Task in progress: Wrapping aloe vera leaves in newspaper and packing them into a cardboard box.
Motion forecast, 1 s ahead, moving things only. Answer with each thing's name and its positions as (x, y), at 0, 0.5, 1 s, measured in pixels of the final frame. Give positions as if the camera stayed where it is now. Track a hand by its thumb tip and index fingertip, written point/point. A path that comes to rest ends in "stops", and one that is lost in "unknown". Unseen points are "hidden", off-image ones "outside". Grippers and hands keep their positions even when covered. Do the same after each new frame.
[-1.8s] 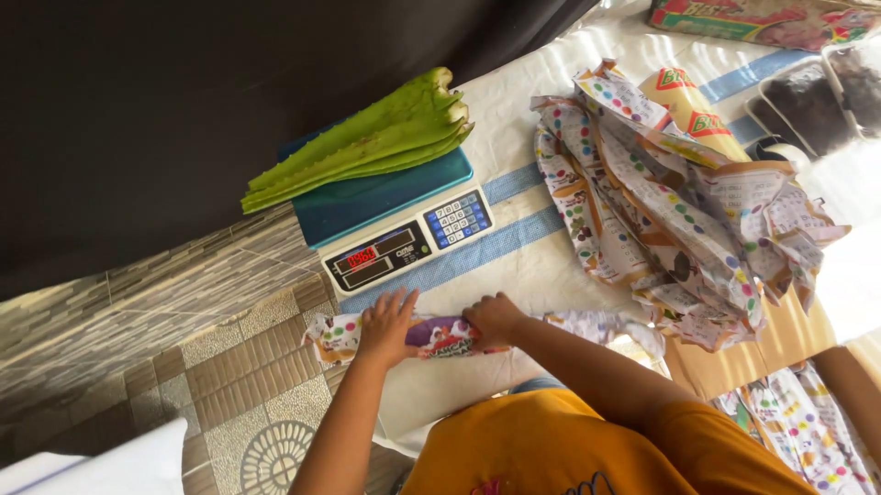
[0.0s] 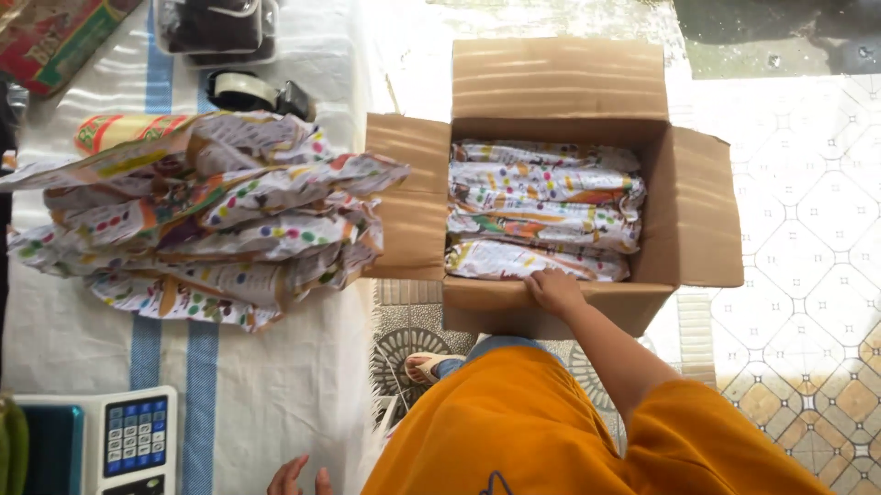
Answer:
left hand: (319, 465)/(303, 458) (376, 458)/(360, 444) unknown
right hand: (529, 276)/(531, 281) (565, 188)/(562, 163) (563, 186)/(565, 165)

